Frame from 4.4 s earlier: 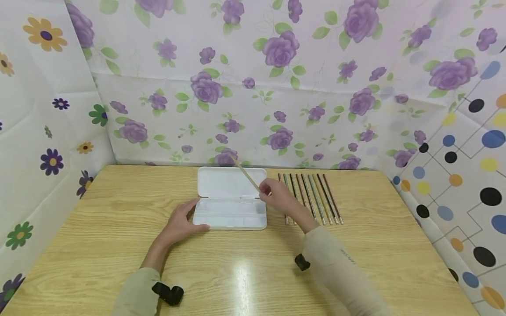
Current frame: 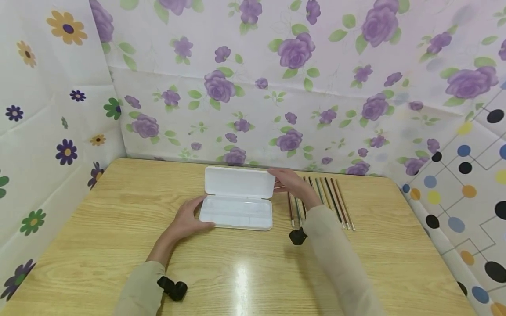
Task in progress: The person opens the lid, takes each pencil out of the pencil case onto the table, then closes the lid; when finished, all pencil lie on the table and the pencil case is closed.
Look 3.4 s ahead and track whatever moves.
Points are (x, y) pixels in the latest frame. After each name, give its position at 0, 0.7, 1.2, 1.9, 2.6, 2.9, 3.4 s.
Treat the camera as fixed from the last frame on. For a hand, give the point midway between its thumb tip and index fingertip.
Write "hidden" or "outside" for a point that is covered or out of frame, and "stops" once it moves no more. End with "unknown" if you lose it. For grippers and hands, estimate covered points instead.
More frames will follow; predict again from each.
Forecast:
white pencil case lid: (240, 183) (233, 203) (232, 209) stops
right hand: (265, 171) (247, 206) (246, 217) stops

